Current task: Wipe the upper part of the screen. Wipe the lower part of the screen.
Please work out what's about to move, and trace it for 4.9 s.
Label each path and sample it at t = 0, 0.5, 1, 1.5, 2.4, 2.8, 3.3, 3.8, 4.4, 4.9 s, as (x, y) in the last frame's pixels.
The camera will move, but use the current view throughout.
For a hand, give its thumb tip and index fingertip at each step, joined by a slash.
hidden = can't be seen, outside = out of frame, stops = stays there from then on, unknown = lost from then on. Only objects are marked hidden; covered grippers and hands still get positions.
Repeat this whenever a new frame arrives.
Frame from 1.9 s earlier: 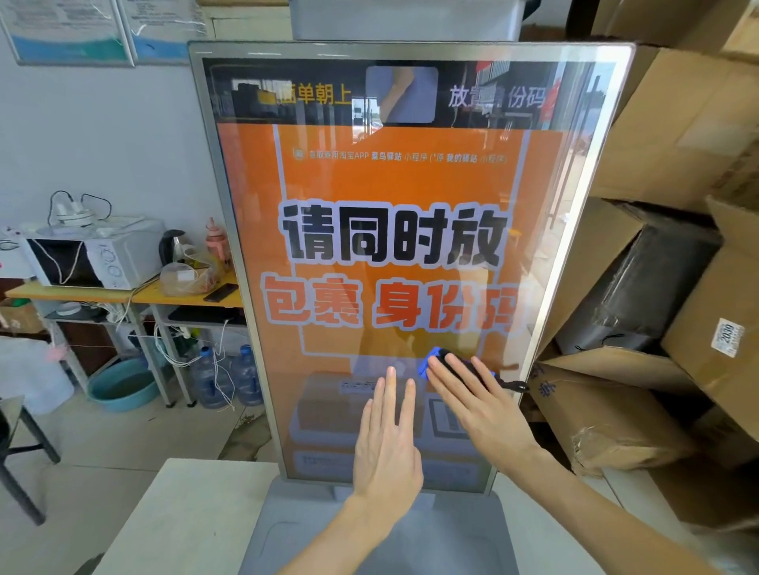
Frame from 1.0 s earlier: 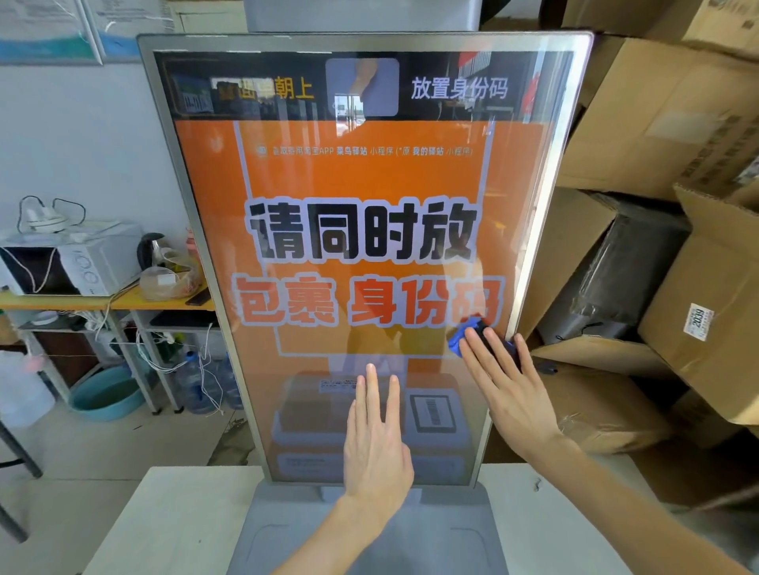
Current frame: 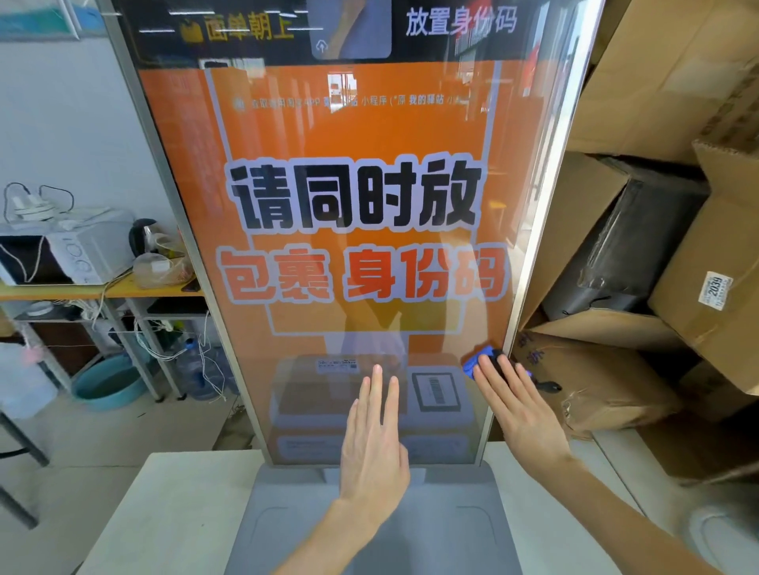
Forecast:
blue cleaning cloth with black trim: (483, 360) (468, 342) (458, 344) (429, 348) (359, 347) (339, 373) (307, 369) (298, 370) (271, 362) (248, 368)
left hand: (388, 441)/(388, 377) (387, 455)/(386, 392) (366, 419)/(363, 382) (330, 419)/(338, 396) (301, 408)/(342, 416) (283, 407)/(331, 418) (240, 421)/(272, 429) (230, 400)/(250, 400) (224, 389)/(252, 381) (218, 392)/(246, 384)
right hand: (529, 408)/(483, 360) (508, 386)/(472, 344) (498, 384)/(461, 344) (478, 388)/(430, 348) (400, 374)/(362, 345) (376, 396)/(339, 371) (341, 391)/(307, 368) (331, 390)/(297, 367) (299, 384)/(270, 359) (276, 392)/(247, 367)

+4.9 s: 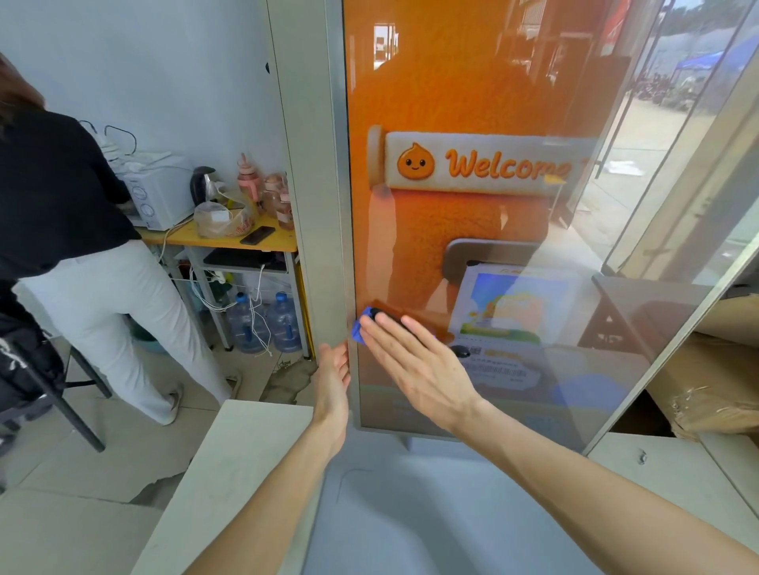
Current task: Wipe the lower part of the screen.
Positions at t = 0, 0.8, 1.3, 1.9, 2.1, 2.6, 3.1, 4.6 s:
blue cleaning cloth with black trim: (370, 324) (354, 325) (371, 355) (413, 354) (419, 357) (461, 376) (493, 382) (620, 376)
left hand: (325, 346)/(346, 341) (320, 349)/(346, 341) (322, 355)/(349, 346) (344, 379)/(347, 357) (357, 396)/(351, 367) (430, 432)/(428, 390) (471, 442)/(475, 397) (515, 462)/(517, 413)
right hand: (400, 353)/(370, 322) (378, 353)/(356, 323) (397, 382)/(370, 353) (445, 380)/(414, 350) (454, 386)/(421, 356) (495, 403)/(460, 376) (525, 408)/(495, 383) (655, 418)/(629, 377)

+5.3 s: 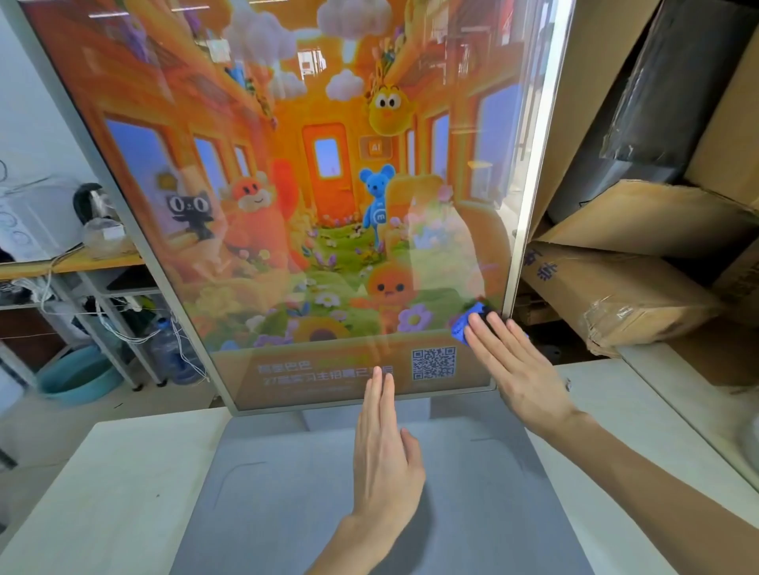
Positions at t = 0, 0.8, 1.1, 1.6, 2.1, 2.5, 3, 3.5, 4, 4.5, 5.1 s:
blue cleaning cloth with black trim: (471, 322) (422, 362) (379, 327) (339, 336) (298, 327) (272, 332) (227, 337) (205, 354) (253, 409) (234, 399) (255, 363)
left hand: (401, 430)/(388, 373) (377, 414)/(388, 403) (365, 415)/(378, 408) (303, 416)/(335, 416) (255, 425)/(302, 424) (232, 427)/(279, 424) (209, 430)/(260, 424) (204, 435)/(254, 423) (206, 446)/(252, 435) (203, 440)/(247, 425) (238, 429)/(275, 416)
right hand: (521, 358)/(472, 322) (467, 383)/(416, 360) (422, 356)/(379, 328) (381, 361)/(341, 338) (335, 354)/(300, 327) (308, 355)/(273, 329) (261, 356)/(225, 331) (239, 375)/(202, 350) (280, 428)/(242, 409) (258, 419)/(223, 400) (284, 385)/(250, 363)

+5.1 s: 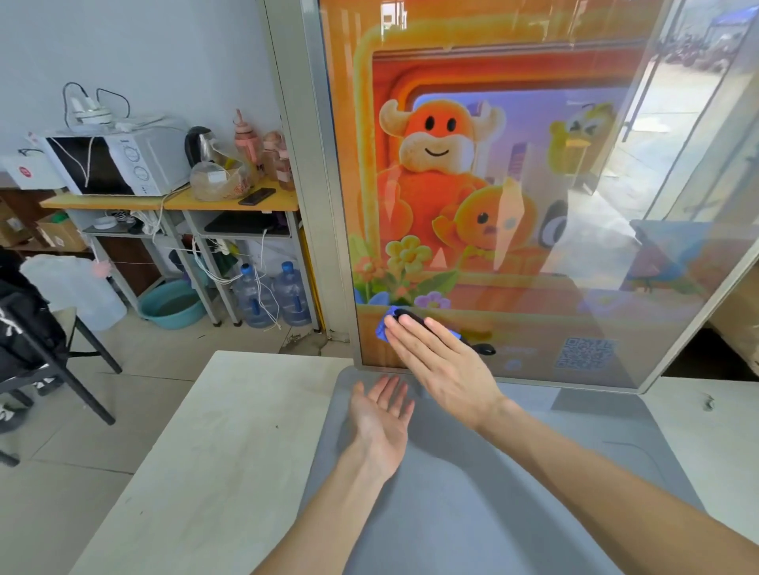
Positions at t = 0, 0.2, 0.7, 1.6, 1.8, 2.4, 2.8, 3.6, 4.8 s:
blue cleaning cloth with black trim: (398, 322) (417, 369) (418, 335) (476, 381) (513, 350) (522, 376) (520, 344) (574, 363) (642, 417)
left hand: (365, 382)/(394, 376) (366, 387)/(394, 383) (399, 390)/(427, 387) (420, 397)/(452, 397) (427, 393)/(456, 394) (441, 398)/(473, 399) (473, 395)/(505, 395) (507, 397)/(544, 401) (546, 429)/(573, 434)
right hand: (423, 349)/(396, 322) (440, 391)/(410, 370) (445, 359)/(415, 335) (503, 401)/(471, 384) (548, 369)/(511, 345) (558, 394)/(518, 373) (559, 366)/(524, 342) (616, 383)/(576, 363) (693, 455)/(634, 411)

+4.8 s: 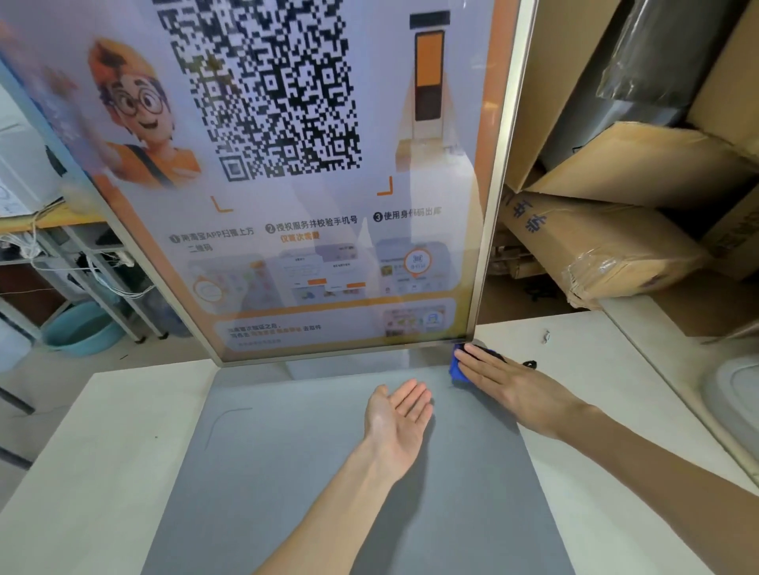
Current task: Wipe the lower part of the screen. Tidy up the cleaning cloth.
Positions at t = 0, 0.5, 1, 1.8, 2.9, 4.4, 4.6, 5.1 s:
blue cleaning cloth with black trim: (467, 362) (335, 334) outside hidden hidden outside outside hidden
left hand: (388, 388)/(417, 387) (316, 343)/(337, 320) outside unknown
right hand: (507, 384)/(457, 358) (360, 379)/(350, 286) outside unknown

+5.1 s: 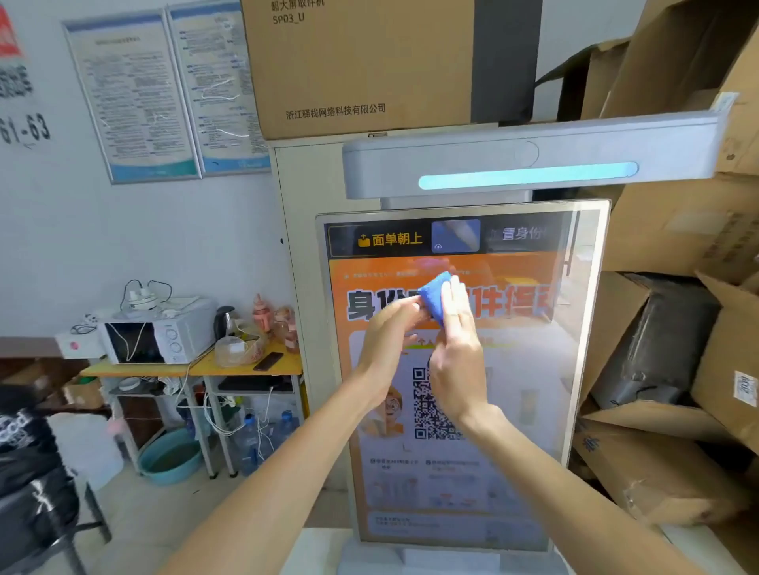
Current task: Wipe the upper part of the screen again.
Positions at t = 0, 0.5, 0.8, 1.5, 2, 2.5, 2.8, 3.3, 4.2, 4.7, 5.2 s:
blue cleaning cloth with black trim: (436, 299) (399, 254) (362, 236) (338, 229) (373, 236) (392, 242) (392, 255) (417, 239) (460, 243) (479, 259) (508, 258)
left hand: (425, 309)/(441, 303) (367, 353)/(351, 321) (358, 362)/(326, 328) (371, 369)/(346, 318) (373, 372)/(350, 319) (381, 374)/(357, 318) (386, 372)/(361, 317) (387, 368)/(364, 317) (407, 372)/(399, 314) stops
right hand: (450, 339)/(451, 284) (407, 288)/(406, 243) (377, 268)/(358, 229) (358, 254)/(326, 223) (392, 265)/(362, 232) (417, 273)/(381, 238) (417, 286)/(380, 254) (445, 270)/(406, 237) (484, 268)/(453, 235) (499, 287)/(473, 251) (515, 290)/(504, 252)

